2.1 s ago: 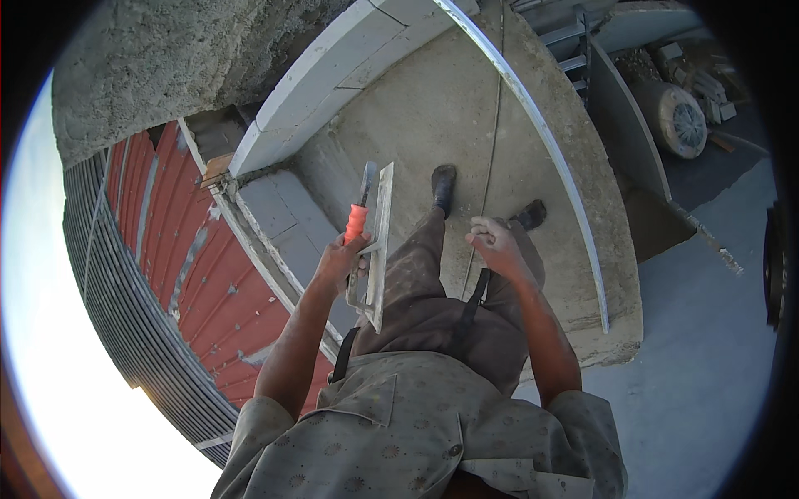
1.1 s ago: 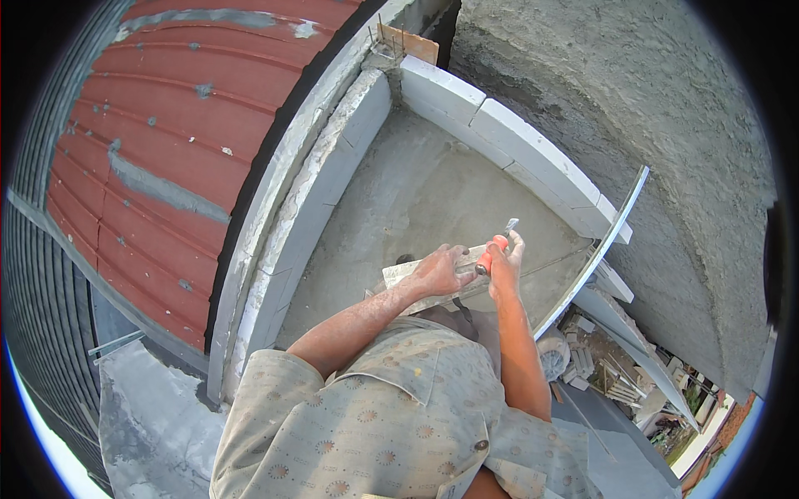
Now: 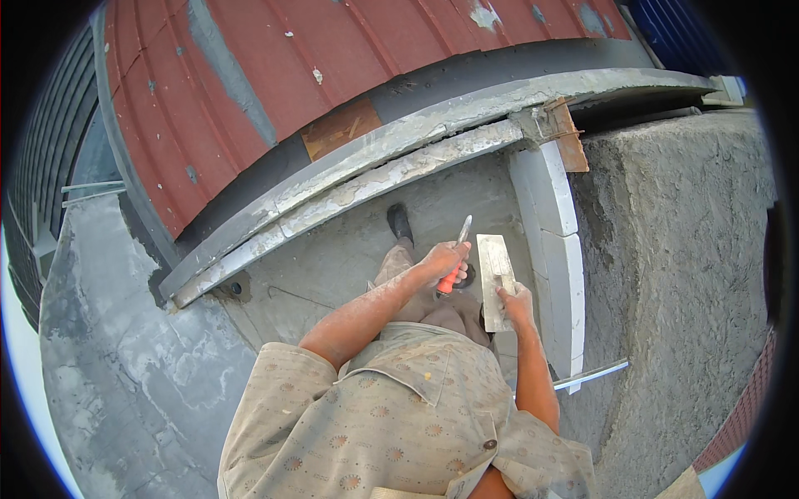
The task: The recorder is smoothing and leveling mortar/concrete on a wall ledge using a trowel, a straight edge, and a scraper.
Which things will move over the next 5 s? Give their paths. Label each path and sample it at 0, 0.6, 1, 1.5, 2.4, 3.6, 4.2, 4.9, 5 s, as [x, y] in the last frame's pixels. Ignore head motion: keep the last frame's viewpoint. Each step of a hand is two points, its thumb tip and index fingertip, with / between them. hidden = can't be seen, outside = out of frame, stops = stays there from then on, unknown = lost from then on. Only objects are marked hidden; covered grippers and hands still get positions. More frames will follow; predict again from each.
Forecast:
rectangular metal plastering trowel: [497, 281] [479, 247] [394, 160] [363, 152] stops
orange-handled scraper: [456, 256] [341, 178] [311, 176] [295, 190] [303, 189] [294, 185] [386, 396] [428, 369] [427, 388]
orange-brown wooden board: [341, 128] [341, 128] [341, 128] [341, 128] [364, 140] [414, 105] [307, 299] [311, 277] [325, 300]
left hand: [468, 241]/[466, 256] [346, 179]/[341, 177] [317, 175]/[312, 175] [304, 182]/[294, 182] [312, 185]/[301, 182] [298, 183]/[293, 185] [384, 385]/[386, 389] [425, 370]/[433, 371] [418, 375]/[427, 377]
right hand: [498, 291]/[502, 281] [479, 275]/[494, 263] [432, 178]/[423, 163] [393, 134]/[394, 124] [389, 125]/[397, 118] [498, 92]/[490, 91] [308, 276]/[310, 270] [325, 281]/[324, 279] [333, 290]/[334, 290]

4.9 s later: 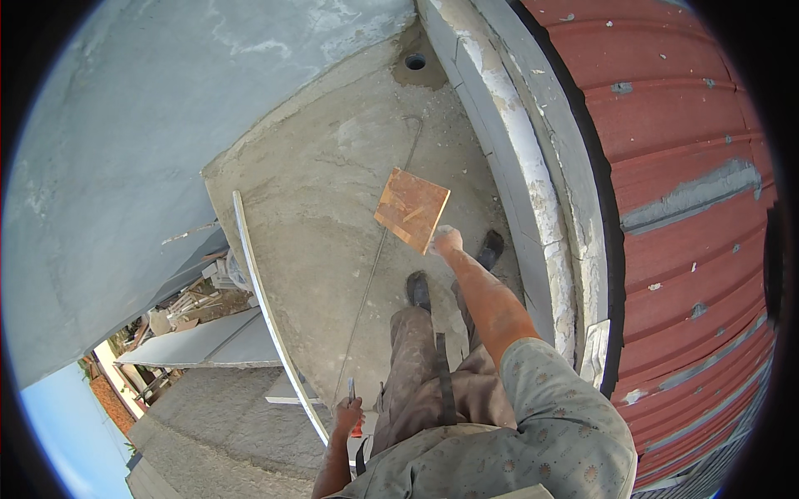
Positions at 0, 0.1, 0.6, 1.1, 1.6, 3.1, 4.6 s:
orange-handled scraper: [353, 407] [336, 416] [415, 237] [517, 142] [510, 148] [335, 298] [347, 323]
orange-brown wooden board: [412, 210] [384, 234] [404, 239] stops
left hand: [352, 404]/[352, 411] [346, 401]/[345, 409] [419, 252]/[404, 249] [519, 158]/[509, 138] [521, 166]/[505, 148] [357, 305]/[351, 289] [359, 327]/[352, 324]
right hand: [416, 242]/[416, 236] [410, 258]/[406, 256] [512, 292]/[509, 287] [565, 225]/[564, 223] [529, 203]/[525, 192] [415, 373]/[419, 350] [540, 387]/[545, 379]

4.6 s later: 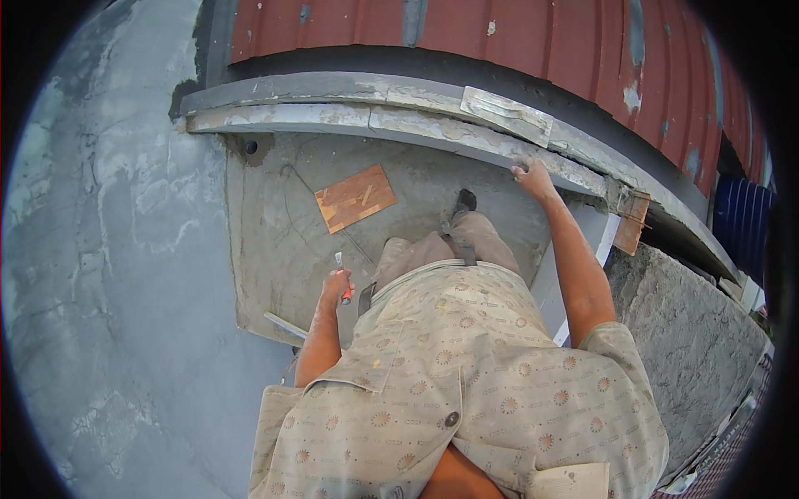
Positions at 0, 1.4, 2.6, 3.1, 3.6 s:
rectangular metal plastering trowel: [506, 116] [475, 306] [539, 209] [545, 224] [537, 213]
orange-handled scraper: [341, 276] [416, 121] [447, 64] [460, 72] [451, 62]
left hand: [348, 271]/[347, 274] [419, 136]/[407, 129] [451, 74]/[440, 61] [464, 81]/[447, 64] [456, 73]/[437, 52]
right hand: [512, 169]/[512, 160] [450, 321]/[469, 319] [526, 204]/[530, 208] [532, 216]/[535, 221] [522, 209]/[526, 212]

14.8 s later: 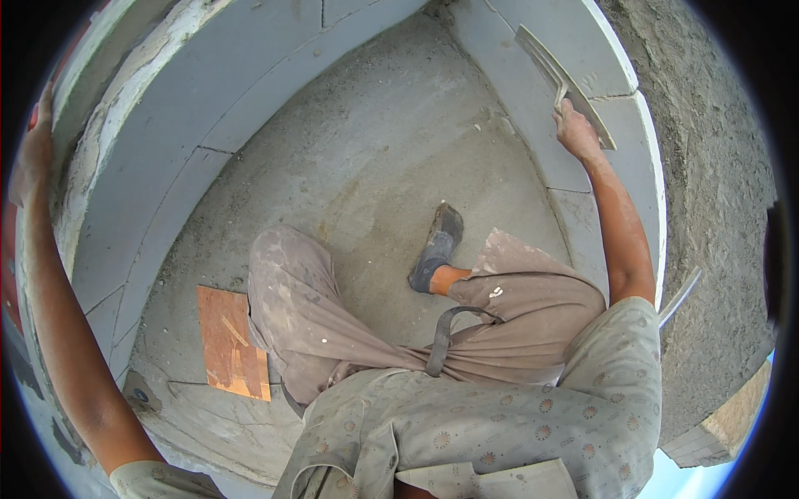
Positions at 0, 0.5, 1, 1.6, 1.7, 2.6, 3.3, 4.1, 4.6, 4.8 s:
rectangular metal plastering trowel: [566, 86] [564, 54] [522, 37] [394, 44] [372, 51] [323, 42] [395, 14] [309, 15] [274, 3] outside
right hand: [558, 108]/[567, 105] [536, 76]/[548, 77] [508, 62]/[519, 59] [400, 54]/[394, 65] [387, 58]/[374, 70] [340, 47]/[320, 60] [419, 16]/[395, 24] [327, 41]/[311, 53] [279, 36]/[281, 50] [303, 25]/[301, 41]

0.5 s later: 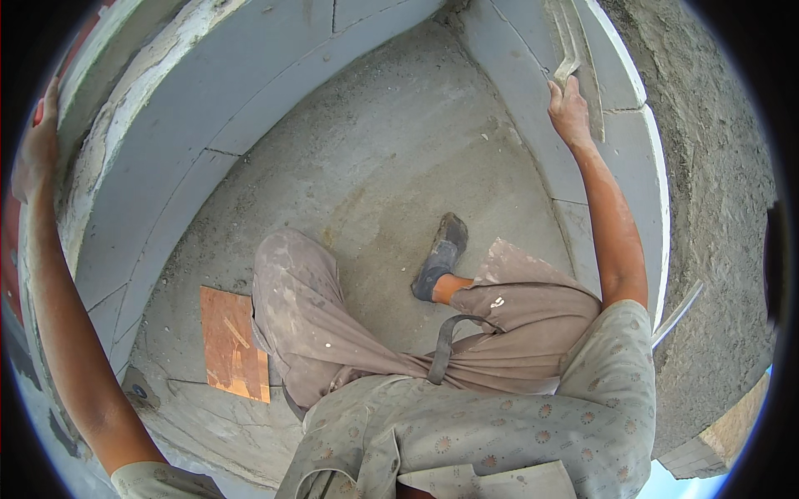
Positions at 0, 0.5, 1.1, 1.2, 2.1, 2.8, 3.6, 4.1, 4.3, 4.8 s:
rectangular metal plastering trowel: [576, 65] [535, 47] [408, 49] [386, 56] [336, 44] [409, 19] [324, 17] [290, 4] outside outside
right hand: [548, 87]/[559, 88] [520, 72]/[531, 68] [413, 59]/[407, 71] [401, 63]/[387, 75] [353, 50]/[333, 62] [433, 22]/[409, 29] [341, 44]/[325, 55] [294, 38]/[295, 52] [318, 27]/[315, 43] outside

